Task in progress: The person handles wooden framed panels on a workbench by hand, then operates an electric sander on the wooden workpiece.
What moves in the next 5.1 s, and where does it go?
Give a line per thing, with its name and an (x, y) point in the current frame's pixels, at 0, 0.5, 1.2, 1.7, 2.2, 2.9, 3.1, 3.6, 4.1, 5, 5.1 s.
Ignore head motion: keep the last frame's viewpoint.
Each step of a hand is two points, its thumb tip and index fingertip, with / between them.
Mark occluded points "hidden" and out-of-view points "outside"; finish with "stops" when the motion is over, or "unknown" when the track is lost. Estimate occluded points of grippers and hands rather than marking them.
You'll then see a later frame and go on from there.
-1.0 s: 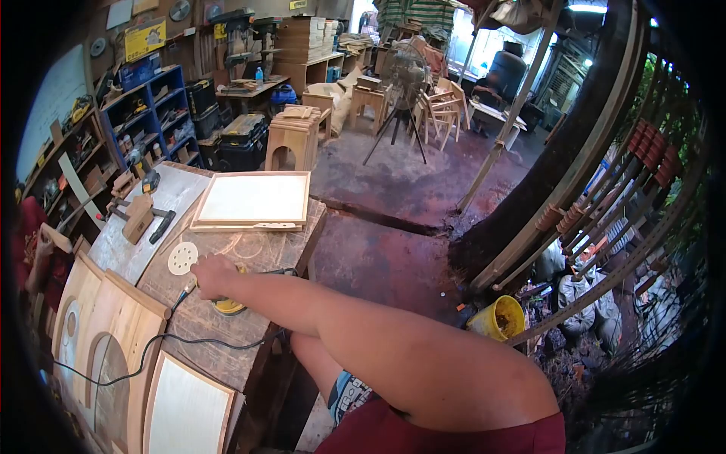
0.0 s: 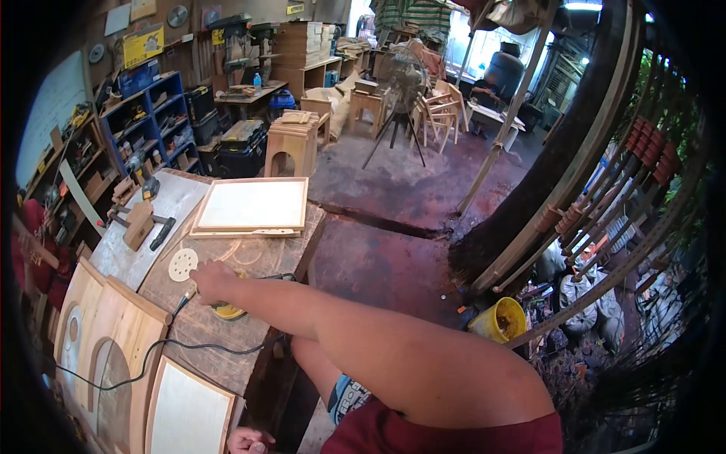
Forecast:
left hand: (260, 441)/(256, 434) (261, 422)/(258, 414) (278, 413)/(275, 407) (282, 415)/(281, 409) (278, 416)/(275, 409) (276, 416)/(273, 408) (277, 415)/(274, 407) (267, 411)/(264, 403) (267, 416)/(264, 409) (286, 440)/(284, 440) outside
right hand: (202, 296)/(197, 275) (286, 209)/(313, 157) (358, 201)/(384, 153) (351, 174)/(383, 132) (282, 224)/(262, 206) (306, 200)/(297, 158) (330, 156)/(360, 96) (163, 149)/(156, 144) (203, 301)/(187, 277) (197, 297)/(200, 281) (197, 296)/(200, 281)

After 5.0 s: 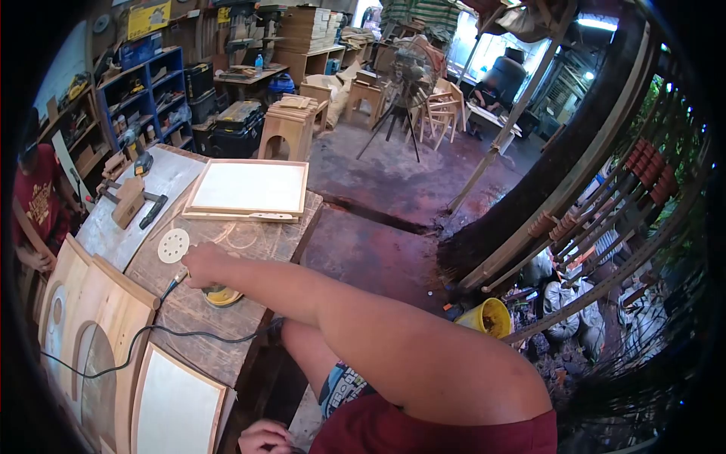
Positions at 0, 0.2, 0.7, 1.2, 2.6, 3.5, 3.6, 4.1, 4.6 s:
left hand: (286, 438)/(283, 437) outside unknown

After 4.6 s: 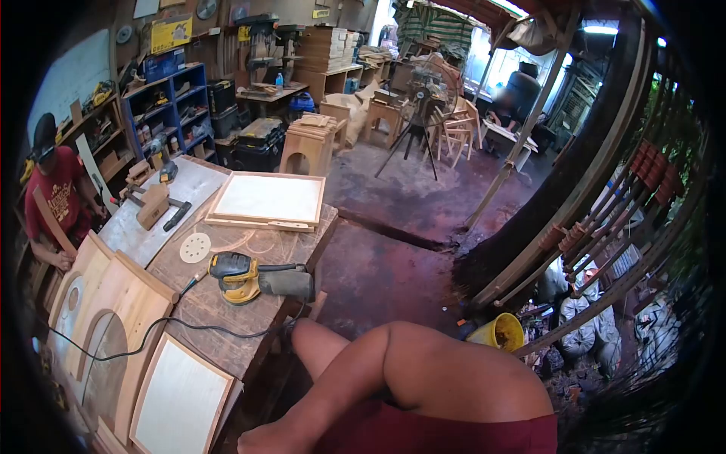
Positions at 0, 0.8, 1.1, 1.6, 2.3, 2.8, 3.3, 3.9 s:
left hand: outside outside outside outside outside outside (286, 442)/(272, 453) outside
right hand: outside outside outside outside/(291, 449) (277, 449)/(287, 435) (272, 444)/(283, 429) (271, 451)/(281, 439) (274, 448)/(285, 437)

